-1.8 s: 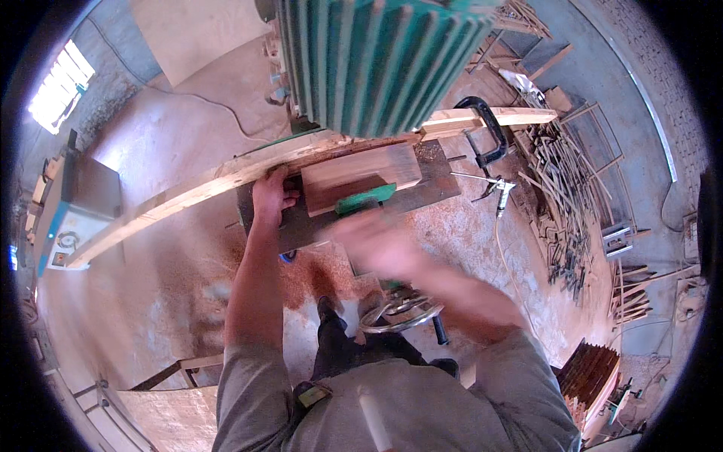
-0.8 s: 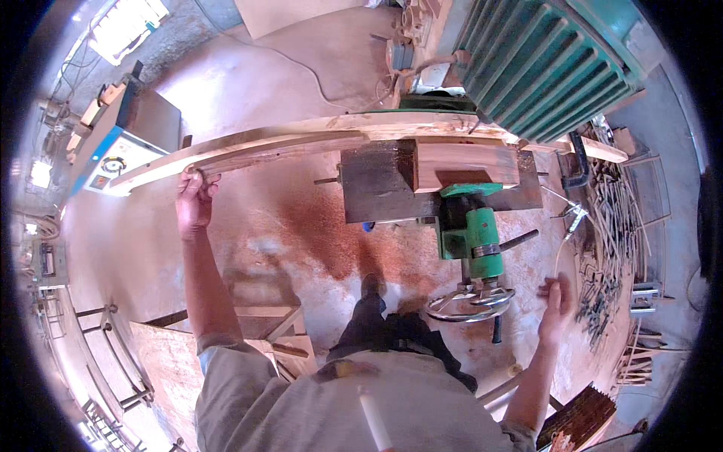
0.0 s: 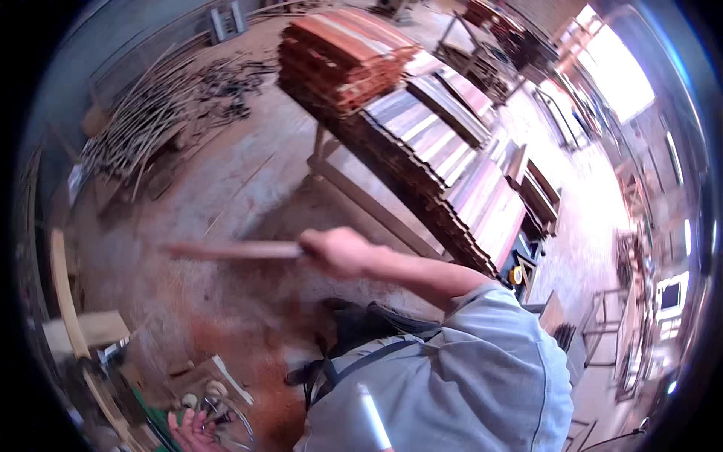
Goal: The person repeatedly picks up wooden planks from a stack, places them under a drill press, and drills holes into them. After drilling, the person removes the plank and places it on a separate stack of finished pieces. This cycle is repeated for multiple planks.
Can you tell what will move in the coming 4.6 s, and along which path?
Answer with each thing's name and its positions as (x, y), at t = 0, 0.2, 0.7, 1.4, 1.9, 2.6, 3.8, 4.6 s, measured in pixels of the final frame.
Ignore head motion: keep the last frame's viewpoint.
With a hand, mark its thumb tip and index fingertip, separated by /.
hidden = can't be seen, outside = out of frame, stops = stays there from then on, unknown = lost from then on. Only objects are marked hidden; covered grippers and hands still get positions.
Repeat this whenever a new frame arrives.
curved wooden plank: (246, 250) (352, 156) (439, 115) hidden hidden hidden hidden hidden
curved wooden plank: hidden hidden hidden hidden (543, 412) (545, 405) outside (160, 441)
left hand: (173, 426)/(166, 413) (183, 364)/(173, 351) (211, 360)/(202, 350) outside (528, 413)/(532, 412) (548, 390)/(547, 387) outside outside
right hand: (298, 277)/(300, 264) (393, 184)/(396, 181) (456, 138)/(462, 137) (334, 238)/(330, 234) (304, 370)/(299, 365) (318, 358)/(316, 353) (269, 311)/(274, 311) (220, 329)/(226, 329)

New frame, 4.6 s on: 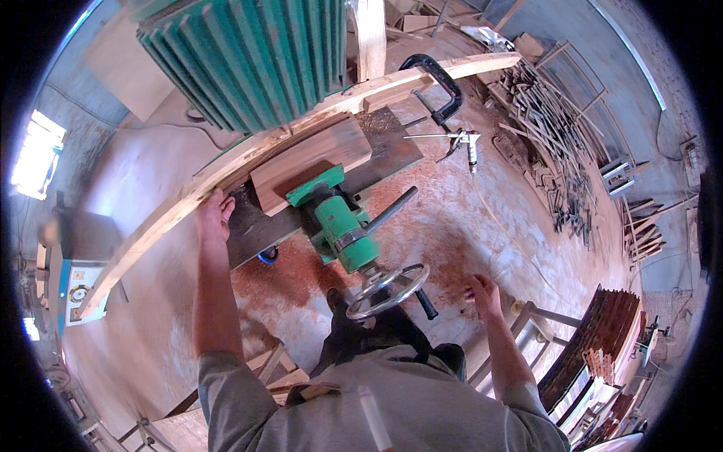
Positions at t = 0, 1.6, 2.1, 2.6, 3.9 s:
green drill press feed lever with white grip: hidden hidden hidden (616, 60) (573, 148)
left hand: (219, 188)/(218, 188) (239, 179)/(241, 180) (239, 177)/(241, 179) (237, 178)/(240, 179) (229, 180)/(233, 181)

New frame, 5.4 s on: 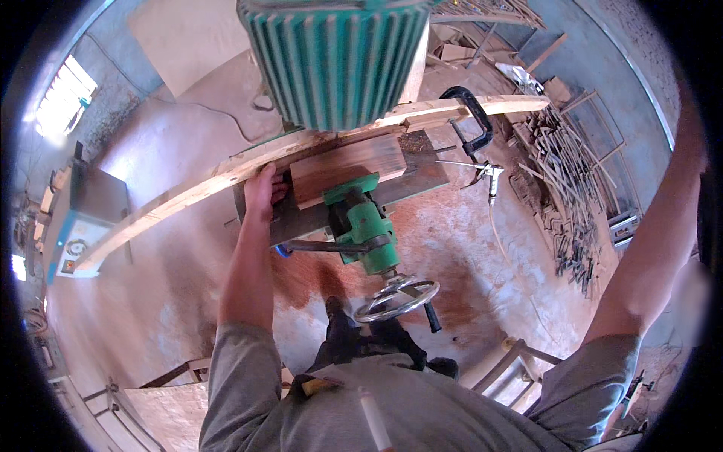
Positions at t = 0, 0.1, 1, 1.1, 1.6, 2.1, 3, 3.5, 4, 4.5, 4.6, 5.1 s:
curved wooden plank: (332, 144) (332, 145) (289, 164) (249, 180) (202, 213) (550, 336) (550, 434) hidden hidden hidden hidden hidden
left hand: (273, 165)/(274, 168) (274, 164)/(275, 168) (224, 187)/(228, 189) (188, 202)/(193, 203) (105, 269)/(102, 245) (375, 306)/(377, 285) (456, 338)/(454, 315) (319, 448)/(318, 440) outside outside outside outside

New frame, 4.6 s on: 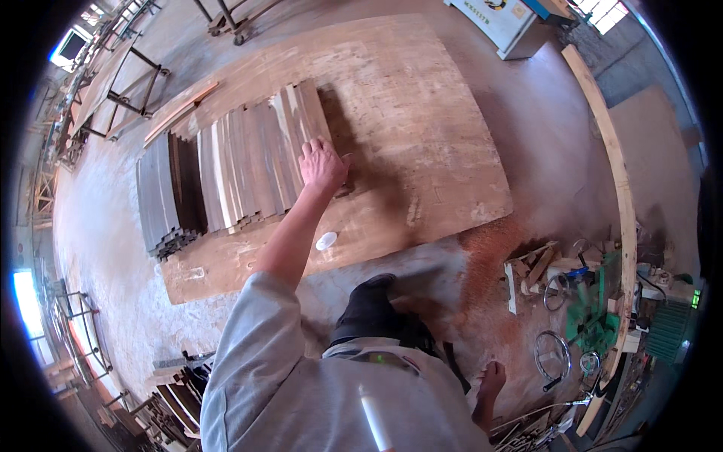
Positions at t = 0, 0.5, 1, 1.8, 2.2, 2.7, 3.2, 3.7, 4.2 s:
curved wooden plank: (321, 127) (335, 124) (560, 179) (619, 256) (617, 261) (612, 270) (613, 298) (612, 308) (614, 306)
left hand: (344, 159)/(320, 142) (341, 154)/(329, 139) (537, 220)/(536, 197) (617, 229)/(622, 223) (619, 227)/(628, 227) (614, 235)/(620, 234) (616, 266)/(619, 268) (613, 273)/(619, 275) (613, 279)/(620, 282)
right hand: (491, 364)/(488, 363) (468, 386)/(464, 387) (496, 382)/(490, 382) (479, 391)/(474, 390) (475, 386)/(470, 384) (486, 398)/(481, 394) (475, 401)/(470, 398) (518, 402)/(513, 399) (589, 381)/(590, 369)

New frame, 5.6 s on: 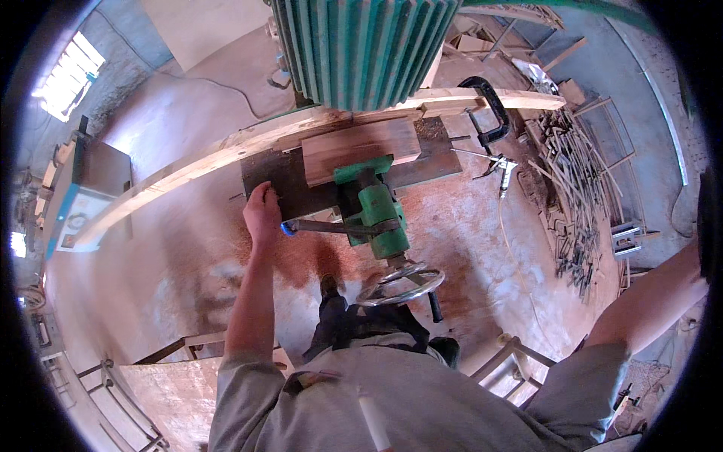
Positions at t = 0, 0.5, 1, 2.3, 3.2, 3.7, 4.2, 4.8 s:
curved wooden plank: (345, 125) (345, 125) (345, 125) (345, 125) (348, 123) (345, 126) (281, 148) (198, 203)
black metal clamp lever: (325, 227) (325, 227) (325, 227) (325, 227) (325, 227) (419, 214) (440, 214) hidden
green drill press feed lever with white grip: hidden hidden (645, 139) (585, 206) hidden hidden hidden hidden
left hand: (269, 190)/(268, 183) (275, 185)/(274, 181) (274, 185)/(273, 181) (272, 186)/(272, 181) (284, 141)/(290, 143) (285, 143)/(289, 147) (210, 170)/(216, 169) (117, 225)/(115, 202)

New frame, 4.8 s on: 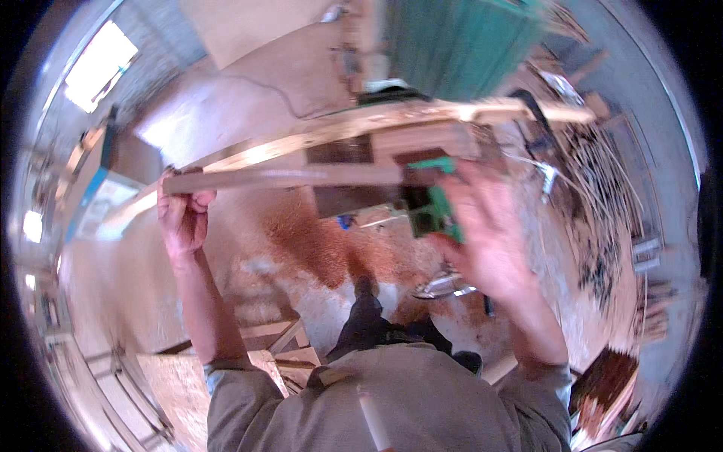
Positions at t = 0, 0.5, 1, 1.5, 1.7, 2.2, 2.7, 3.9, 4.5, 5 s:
curved wooden plank: (288, 177) (554, 310) (557, 439) (553, 439) hidden hidden hidden hidden hidden hidden
curved wooden plank: hidden hidden hidden hidden hidden hidden outside (235, 408) (319, 205) (312, 141)
left hand: (174, 197)/(174, 173) (499, 260)/(496, 231) (574, 323)/(573, 305) (533, 316)/(534, 296) (482, 321)/(474, 301) outside/(317, 445) outside (262, 431)/(272, 428) (273, 267)/(272, 254) (240, 161)/(243, 158)
right hand: (453, 234)/(458, 185) (550, 360)/(557, 356) (540, 451)/outside outside (555, 435)/(557, 436) (502, 345)/(500, 341) (456, 350)/(456, 345) (464, 326)/(464, 328) (498, 307)/(495, 306) (487, 325)/(483, 327)

